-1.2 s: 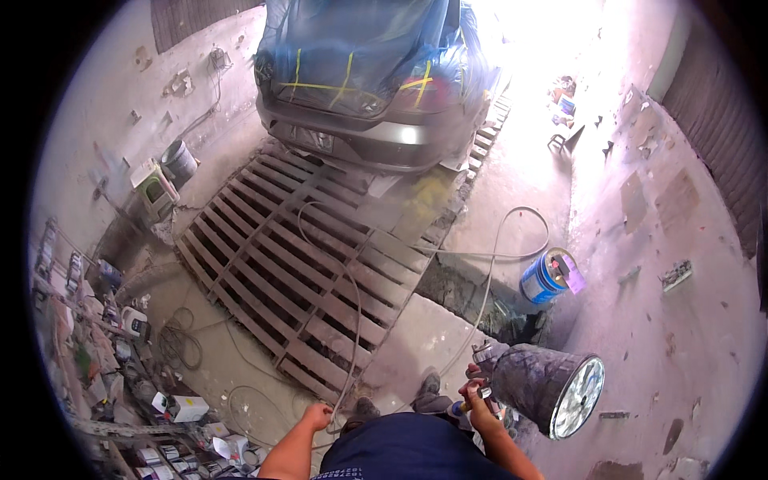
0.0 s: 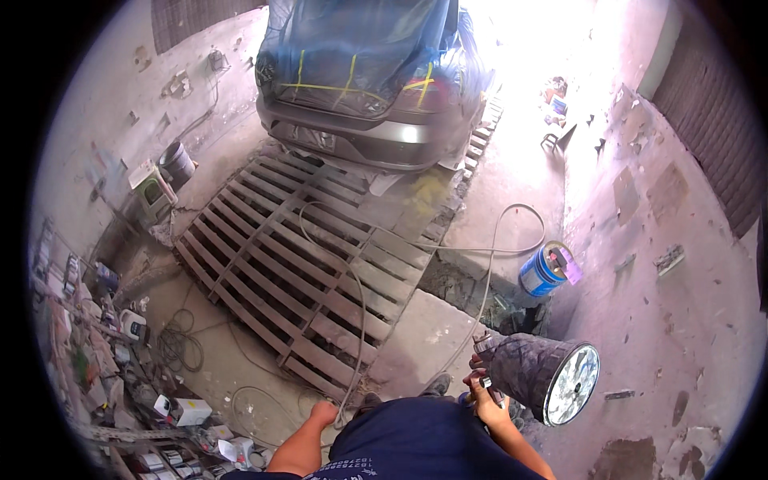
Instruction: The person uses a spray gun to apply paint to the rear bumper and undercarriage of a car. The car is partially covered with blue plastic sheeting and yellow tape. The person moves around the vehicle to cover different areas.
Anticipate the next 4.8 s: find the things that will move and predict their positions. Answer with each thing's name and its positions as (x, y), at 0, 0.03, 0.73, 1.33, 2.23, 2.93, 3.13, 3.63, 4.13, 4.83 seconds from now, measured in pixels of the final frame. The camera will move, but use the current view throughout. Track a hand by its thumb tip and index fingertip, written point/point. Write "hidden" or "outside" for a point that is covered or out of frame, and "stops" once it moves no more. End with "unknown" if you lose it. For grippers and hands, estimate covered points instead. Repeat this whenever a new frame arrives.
paint spray gun with dark cup: (516, 370) (515, 369) (513, 366) (512, 361) (510, 362) (509, 363) (510, 362) (506, 356) (458, 313) (425, 317)
round shiny paint cup lid: (572, 385) (571, 384) (567, 383) (564, 376) (561, 376) (559, 378) (560, 376) (556, 367) (491, 298) (448, 298)
left hand: (335, 411)/(331, 411) (337, 410)/(332, 410) (344, 404)/(340, 405) (347, 402)/(339, 405) (341, 405)/(344, 406) (343, 404)/(346, 404) (340, 402)/(343, 402) (343, 392)/(342, 396) (402, 333)/(395, 332) (446, 324)/(401, 277)
right hand: (481, 378)/(468, 376) (479, 379)/(468, 376) (471, 377)/(470, 377) (469, 373)/(467, 377) (470, 374)/(467, 377) (468, 374)/(464, 379) (469, 373)/(465, 378) (466, 371)/(461, 377) (440, 344)/(443, 343) (416, 354)/(412, 332)

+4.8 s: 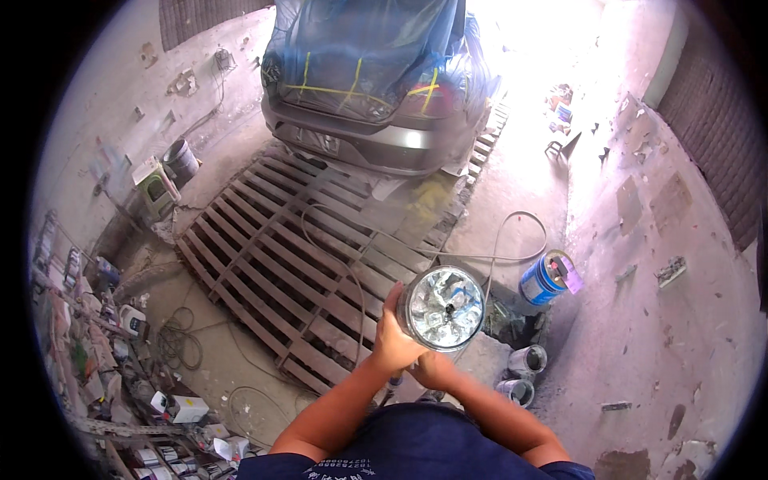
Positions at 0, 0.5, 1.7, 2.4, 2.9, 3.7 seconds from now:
paint spray gun with dark cup: (420, 326) (442, 348) (454, 346) (458, 359) stops
round shiny paint cup lid: (444, 307) (475, 351) (477, 345) (482, 361) (484, 350) (516, 334)
left hand: (441, 334)/(397, 286) (446, 375)/(436, 317) (455, 372)/(447, 322) (459, 383)/(458, 331) (459, 376)/(451, 326) (447, 377)/(447, 319)
right hand: (411, 362)/(407, 340) (511, 305)/(508, 302) (455, 373)/(479, 317) (467, 390)/(466, 347) (459, 373)/(482, 321) (505, 381)/(505, 305)

